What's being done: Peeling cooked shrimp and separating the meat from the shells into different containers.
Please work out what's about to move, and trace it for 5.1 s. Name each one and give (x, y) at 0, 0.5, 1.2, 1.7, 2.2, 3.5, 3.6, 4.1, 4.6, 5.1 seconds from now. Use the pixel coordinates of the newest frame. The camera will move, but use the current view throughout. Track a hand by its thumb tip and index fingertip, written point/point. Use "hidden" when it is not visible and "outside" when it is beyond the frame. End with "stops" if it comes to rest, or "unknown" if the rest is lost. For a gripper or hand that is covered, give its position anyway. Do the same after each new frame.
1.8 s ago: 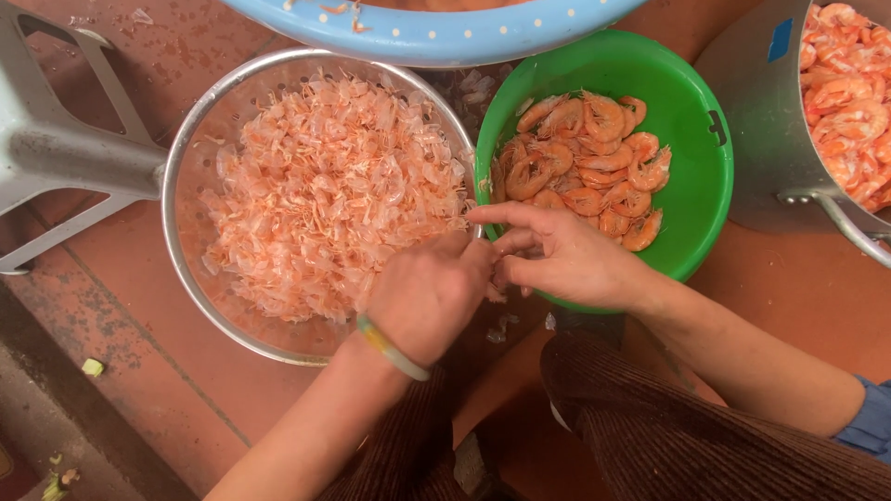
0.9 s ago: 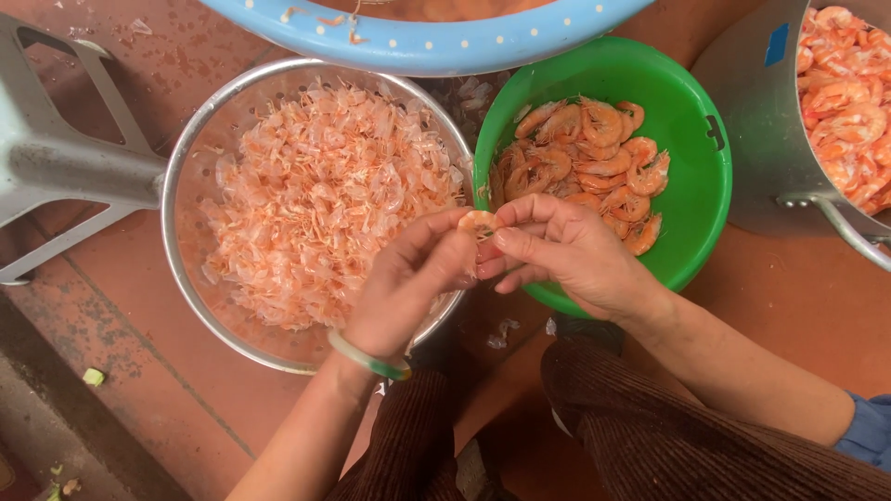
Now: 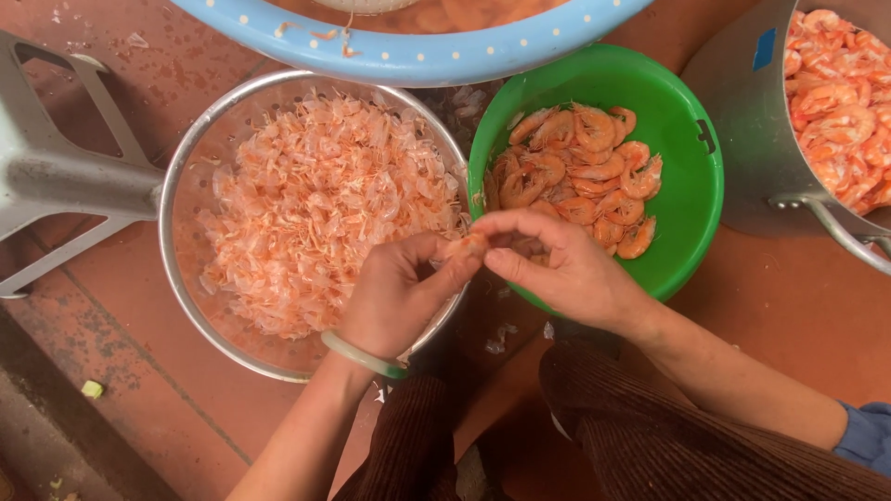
small cooked shrimp: (464, 246) (589, 172) hidden hidden hidden hidden hidden hidden hidden hidden
curled cooked shrimp: hidden hidden hidden (547, 267) (496, 240) (489, 233) (486, 236) (479, 270) (493, 271) (494, 286)
left hand: (483, 254)/(476, 263) (486, 258)/(491, 259) (425, 256)/(420, 230) (509, 263)/(539, 225) (463, 263)/(480, 212) (470, 237)/(476, 227) (463, 231)/(474, 222) (432, 222)/(435, 226) (470, 254)/(465, 253) (480, 255)/(478, 252)
right hand: (486, 258)/(471, 241) (621, 172)/(619, 159) (572, 219)/(567, 194) (560, 248)/(540, 235) (495, 255)/(482, 231) (484, 254)/(467, 220) (485, 254)/(470, 219) (491, 268)/(467, 235) (505, 261)/(470, 214) (508, 269)/(471, 239)

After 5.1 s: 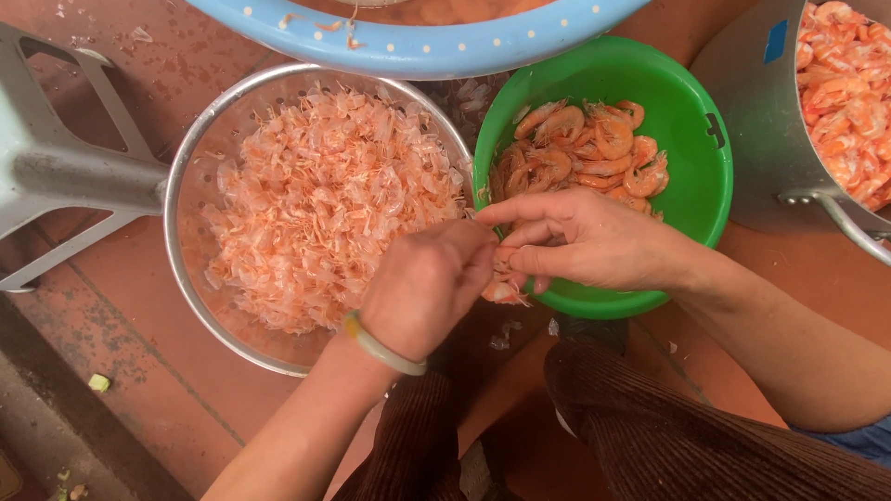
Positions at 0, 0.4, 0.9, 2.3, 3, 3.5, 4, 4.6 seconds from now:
curled cooked shrimp: (503, 278) (490, 272) (500, 280) (459, 241) (469, 236) (496, 253) (515, 236) hidden
left hand: (488, 248)/(487, 245) (470, 256)/(477, 244) (483, 264)/(488, 265) (446, 245)/(445, 246) (479, 264)/(476, 240) (505, 262)/(503, 267) (415, 241)/(428, 208) (401, 231)/(408, 195)
right hand: (517, 262)/(480, 231) (509, 246)/(490, 242) (510, 261)/(500, 261) (488, 252)/(476, 255) (492, 243)/(481, 231) (490, 236)/(478, 234) (540, 211)/(536, 199) (639, 197)/(621, 186)

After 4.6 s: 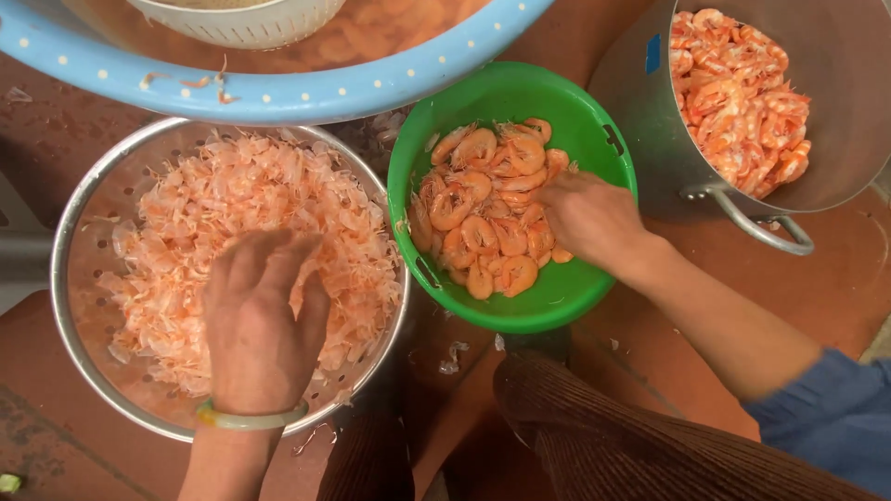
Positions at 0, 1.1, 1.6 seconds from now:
translucent shrimp shell piece: hidden (406, 284) (388, 251)
left hand: (314, 278)/(315, 240) (381, 292)/(400, 274) (347, 285)/(360, 244)
right hand: (557, 208)/(541, 199) (445, 301)/(428, 271) (448, 288)/(434, 265)

